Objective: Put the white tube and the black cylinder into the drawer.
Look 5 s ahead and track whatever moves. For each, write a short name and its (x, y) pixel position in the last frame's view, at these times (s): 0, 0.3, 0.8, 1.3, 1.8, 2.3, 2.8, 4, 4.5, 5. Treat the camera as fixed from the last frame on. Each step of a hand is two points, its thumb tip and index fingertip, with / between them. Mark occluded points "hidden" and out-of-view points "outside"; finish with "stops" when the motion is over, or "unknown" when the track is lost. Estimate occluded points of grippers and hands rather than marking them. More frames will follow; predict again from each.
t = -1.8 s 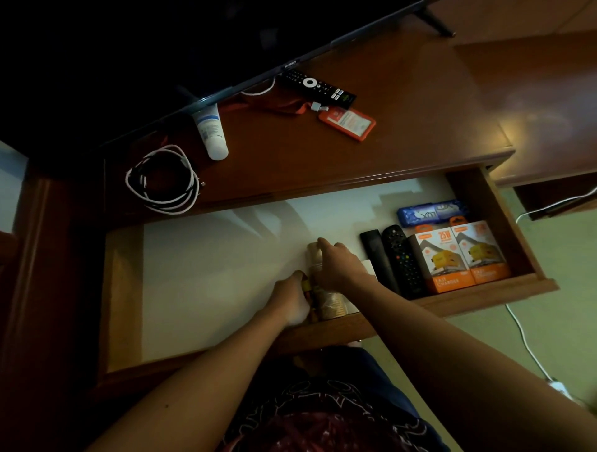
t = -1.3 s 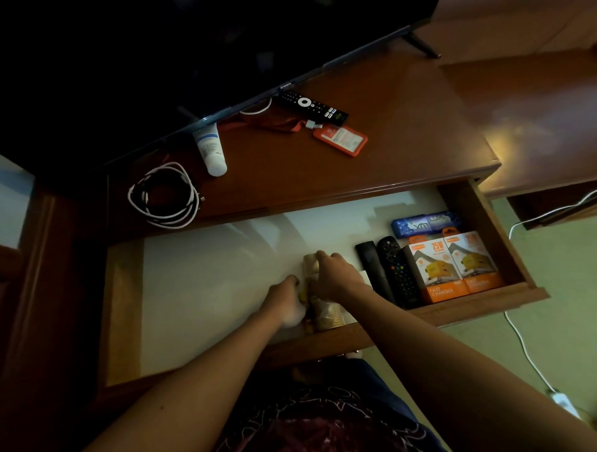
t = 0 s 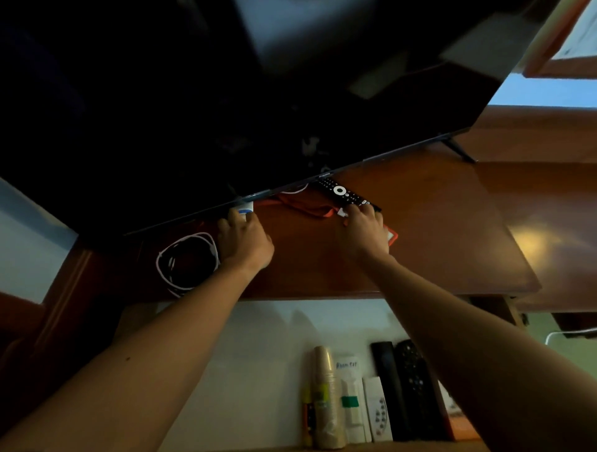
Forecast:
white tube with blue label: (244, 213) (251, 224) (265, 233) (268, 239) (270, 270) (260, 334) (244, 365) (254, 381) (272, 397) (274, 398)
slim black remote control: (347, 195) (345, 196) (341, 198) (352, 205) (330, 264) (301, 341) (282, 371) (288, 385) (295, 390) (295, 391)
left hand: (263, 231)/(249, 218) (269, 245)/(255, 228) (279, 248)/(260, 224) (275, 254)/(263, 230) (279, 287)/(268, 262) (271, 354)/(258, 324) (252, 382)/(241, 356) (261, 391)/(254, 364) (281, 407)/(271, 373) (286, 414)/(273, 378)
right hand: (342, 223)/(347, 209) (345, 211)/(351, 196) (343, 217)/(353, 195) (353, 213)/(364, 203) (327, 280)/(339, 263) (300, 356)/(307, 349) (273, 375)/(287, 362) (278, 368)/(279, 334) (286, 369)/(290, 343) (283, 374)/(290, 339)

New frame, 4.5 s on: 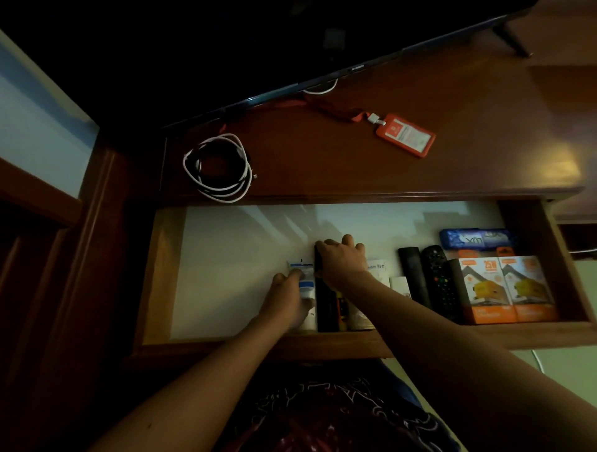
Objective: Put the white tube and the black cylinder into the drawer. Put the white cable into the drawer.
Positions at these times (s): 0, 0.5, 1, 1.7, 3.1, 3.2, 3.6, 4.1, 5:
coiled white and black cables: (218, 168) (218, 168) (218, 168) (218, 168) (237, 174) (242, 176) (242, 183) (255, 227) (261, 301)
left hand: (314, 299)/(303, 273) (319, 305)/(304, 277) (317, 297)/(302, 274) (305, 267)/(293, 250) (222, 169)/(198, 149) (222, 173)/(204, 155) (216, 170)/(211, 158) (232, 210)/(229, 205) (243, 284)/(245, 278)
right hand: (317, 269)/(320, 247) (315, 272)/(319, 244) (322, 276)/(319, 248) (330, 253)/(322, 226) (286, 187)/(299, 157) (286, 187)/(298, 158) (287, 187)/(299, 159) stops

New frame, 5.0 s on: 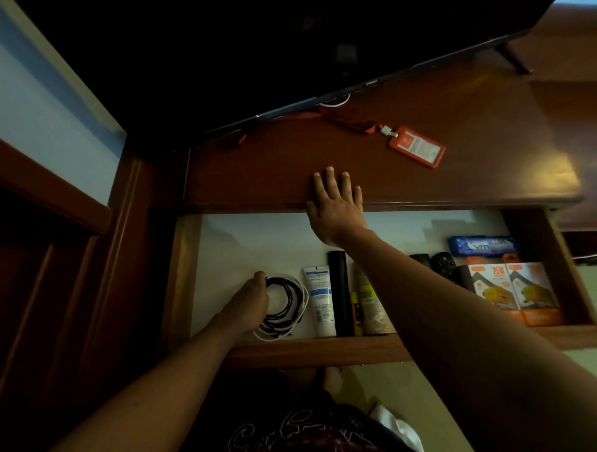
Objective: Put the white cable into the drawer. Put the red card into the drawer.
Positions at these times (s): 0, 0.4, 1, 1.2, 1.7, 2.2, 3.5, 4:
red card holder with lanyard: (418, 146) (418, 146) (418, 146) (418, 146) (418, 146) (414, 142) (425, 162) (417, 218)
left hand: (261, 290)/(262, 284) (272, 293)/(266, 280) (276, 273)/(268, 264) (294, 242)/(293, 222) (359, 161)/(361, 145) (369, 137)/(370, 109) (402, 183)/(390, 197) (410, 185)/(396, 183)
right hand: (309, 200)/(318, 171) (309, 200)/(318, 171) (311, 204)/(319, 172) (315, 201)/(320, 174) (397, 174)/(393, 160) (416, 152)/(426, 129) (442, 164)/(443, 147) (438, 208)/(416, 196)

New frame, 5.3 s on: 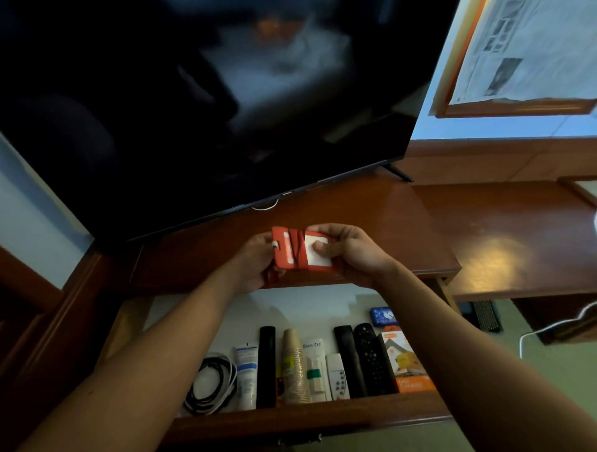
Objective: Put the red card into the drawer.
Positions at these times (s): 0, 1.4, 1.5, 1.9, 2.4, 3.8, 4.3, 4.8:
red card holder with lanyard: (305, 250) (308, 278) (307, 282) (313, 290) (320, 313) (309, 318) stops
left hand: (290, 243)/(294, 247) (311, 266)/(303, 255) (309, 270)/(302, 262) (315, 276)/(311, 268) (288, 284)/(284, 266) (275, 271)/(264, 253) stops
right hand: (312, 248)/(304, 235) (319, 277)/(311, 261) (315, 285)/(309, 267) (315, 295)/(313, 278) (322, 311)/(321, 307) (311, 319)/(313, 308) stops

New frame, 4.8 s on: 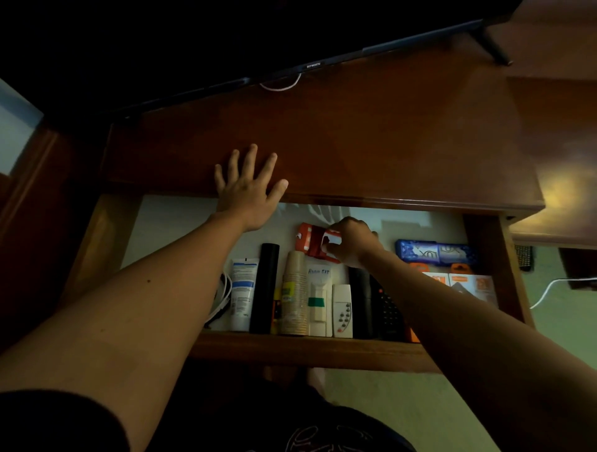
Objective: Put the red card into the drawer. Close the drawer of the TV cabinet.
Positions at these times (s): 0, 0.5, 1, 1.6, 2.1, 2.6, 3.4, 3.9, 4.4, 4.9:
red card holder with lanyard: (320, 242) (320, 249) (313, 261) (313, 261) (313, 261) (313, 261) hidden hidden hidden hidden
wooden drawer: (298, 278) (298, 278) (298, 278) (289, 283) (288, 278) (291, 250) (297, 210) stops
left hand: (283, 182)/(272, 154) (266, 226)/(260, 189) (234, 332)/(239, 301) (240, 361)/(235, 318) (240, 350)/(236, 313) (244, 302)/(238, 265) (260, 217)/(243, 164) (262, 208)/(249, 154) (259, 200)/(249, 159) (260, 201)/(250, 157)
right hand: (324, 245)/(327, 228) (324, 249)/(332, 236) (307, 313)/(314, 300) (320, 381)/(336, 320) (321, 374)/(333, 314) (322, 311)/(332, 272) (325, 226)/(350, 169) (327, 214)/(350, 168) (331, 207)/(351, 173) (331, 207)/(351, 171)

